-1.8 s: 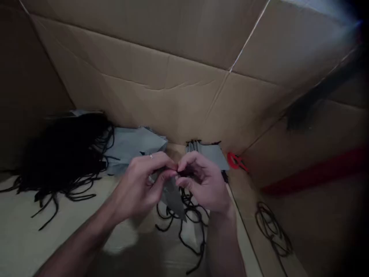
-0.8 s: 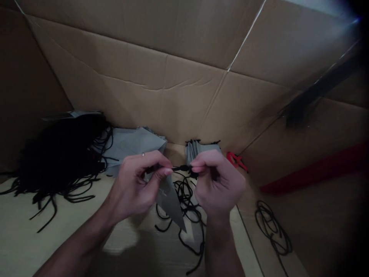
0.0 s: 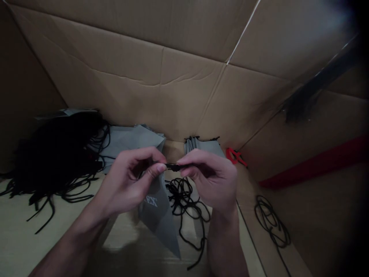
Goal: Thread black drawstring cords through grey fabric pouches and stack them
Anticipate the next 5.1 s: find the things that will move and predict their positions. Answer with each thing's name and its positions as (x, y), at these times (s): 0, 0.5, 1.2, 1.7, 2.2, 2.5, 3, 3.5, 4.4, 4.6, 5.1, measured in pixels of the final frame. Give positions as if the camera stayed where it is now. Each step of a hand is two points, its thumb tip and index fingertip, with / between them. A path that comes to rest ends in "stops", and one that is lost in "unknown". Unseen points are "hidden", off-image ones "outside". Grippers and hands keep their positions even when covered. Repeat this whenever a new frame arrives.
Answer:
grey pouch with black drawstring: (160, 212) (157, 209) (157, 204) (156, 203) (152, 207) (157, 193) (155, 197) (152, 182) (159, 191) (157, 190) (133, 192)
left hand: (168, 164)/(166, 172) (169, 167)/(169, 177) (167, 162)/(166, 170) (165, 163)/(165, 173) (165, 164)/(161, 175) (163, 166)/(165, 175) (163, 167)/(161, 179) (156, 163)/(162, 170) (162, 166)/(165, 175) (164, 166)/(163, 178) (75, 118)/(104, 157)
right hand: (177, 167)/(177, 162) (172, 172)/(176, 174) (191, 153)/(181, 162) (171, 174)/(171, 166) (176, 166)/(176, 173) (168, 171)/(174, 164) (181, 162)/(175, 171) (180, 164)/(184, 156) (181, 163)/(177, 172) (187, 162)/(180, 175) (181, 158)/(181, 138)

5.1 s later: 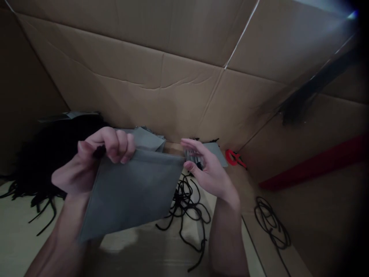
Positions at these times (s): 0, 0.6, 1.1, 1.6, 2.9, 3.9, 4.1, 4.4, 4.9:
grey pouch with black drawstring: (135, 192) (172, 180) (171, 191) (171, 209) (173, 227) (147, 169) (145, 161) (170, 156) (244, 142)
left hand: (83, 123)/(108, 159) (166, 162)/(179, 160) (169, 165)/(174, 169) (175, 169)/(174, 176) (179, 178)/(178, 186) (139, 131)/(132, 137) (132, 129)/(125, 137) (147, 138)/(143, 143) (141, 154)/(138, 148)
right hand: (181, 160)/(181, 141) (169, 164)/(171, 159) (170, 169)/(174, 162) (176, 164)/(175, 169) (175, 185)/(180, 184) (153, 206)/(154, 163) (161, 198)/(149, 163) (194, 172)/(183, 166) (245, 155)/(246, 146)

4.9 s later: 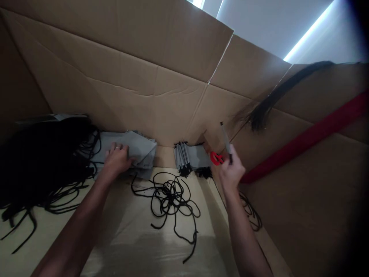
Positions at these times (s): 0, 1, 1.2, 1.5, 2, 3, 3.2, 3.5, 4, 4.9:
grey pouch with black drawstring: (227, 141) (201, 154) stops
grey fabric pouch: (137, 146) (137, 143) (140, 143) (123, 152) (130, 164) (156, 204) (157, 206) (161, 206) (163, 204) (155, 194)
black drawstring cord: (140, 191) (140, 191) (136, 182) (132, 182) (150, 188) (160, 166) (160, 167) (163, 167) (166, 170) (168, 171)
thin metal threading needle: hidden hidden hidden (131, 187) (149, 156) (173, 152) (171, 154) (167, 156) (166, 155) hidden
left hand: (135, 156)/(131, 151) (134, 153)/(137, 156) (126, 145)/(132, 146) (100, 137)/(113, 136) unknown
right hand: (226, 155)/(227, 147) (147, 184)/(149, 182) (129, 191)/(133, 185) (130, 191)/(133, 190) (150, 159)/(151, 161) (179, 154)/(178, 157) (178, 155)/(177, 158) (173, 157)/(171, 158) (166, 160)/(164, 156) (173, 157)/(173, 157)

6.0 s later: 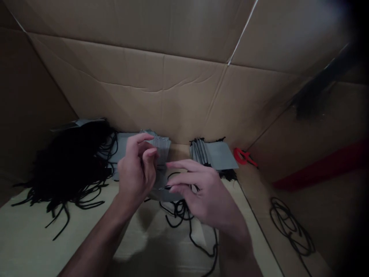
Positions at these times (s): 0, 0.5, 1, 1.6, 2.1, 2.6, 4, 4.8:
grey fabric pouch: (161, 183) (162, 167) (160, 164) (165, 162) (165, 160) (165, 160) (165, 159) (150, 178)
black drawstring cord: (171, 178) (165, 190) (165, 191) (169, 184) (170, 188) (170, 187) (170, 187) (167, 178)
left hand: (153, 146)/(153, 139) (159, 157)/(153, 150) (160, 154)/(162, 156) (164, 159)/(171, 162) (164, 162)/(173, 166) (162, 162)/(172, 167) (165, 161)/(173, 167) (159, 157)/(162, 165)
right hand: (172, 180)/(164, 188) (185, 163)/(177, 166) (180, 168)/(171, 174) (191, 167)/(181, 170) (192, 167)/(181, 171) (191, 167)/(182, 170) (191, 167)/(180, 169) (185, 165)/(181, 167)

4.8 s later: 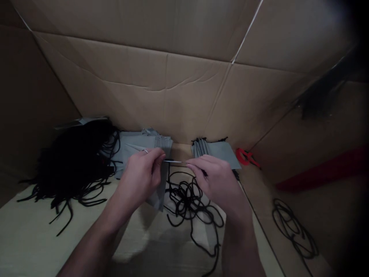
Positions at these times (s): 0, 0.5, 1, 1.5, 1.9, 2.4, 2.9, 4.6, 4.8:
grey fabric pouch: (153, 177) (135, 161) (138, 172) (191, 166) (187, 175) (182, 175) (188, 184) (87, 144) (156, 189)
black drawstring cord: (170, 177) (167, 170) (178, 174) (175, 210) (168, 213) (167, 209) (169, 213) (37, 112) (144, 143)
black drawstring cord: hidden hidden hidden hidden hidden hidden hidden (171, 201) (195, 173)
left hand: (161, 156)/(165, 164) (157, 153)/(163, 159) (163, 163)/(173, 166) (195, 199)/(167, 206) (181, 167)/(185, 161) (170, 165)/(179, 169) (177, 166)/(181, 172) (91, 126)/(95, 133) (144, 149)/(144, 149)
right hand: (188, 165)/(183, 167) (195, 164)/(186, 169) (190, 165)/(184, 175) (202, 153)/(206, 135) (188, 160)/(192, 162) (192, 162)/(190, 161) (189, 160)/(191, 158) (158, 176)/(160, 177) (190, 157)/(193, 160)

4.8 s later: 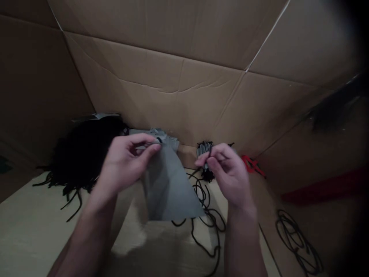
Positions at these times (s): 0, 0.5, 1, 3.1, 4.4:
grey fabric pouch: (168, 185) (199, 191) (200, 198) (186, 217) (20, 121)
black drawstring cord: (159, 141) (188, 157) hidden (135, 140) hidden
black drawstring cord: (205, 173) (209, 163) (205, 164) (136, 198) (181, 182)
thin metal threading needle: hidden (196, 155) (199, 166) hidden hidden
left hand: (159, 146)/(158, 146) (187, 161)/(191, 164) (194, 167)/(200, 160) (144, 141)/(146, 118) outside
right hand: (201, 157)/(204, 161) (217, 167)/(217, 172) (211, 166)/(213, 168) unknown

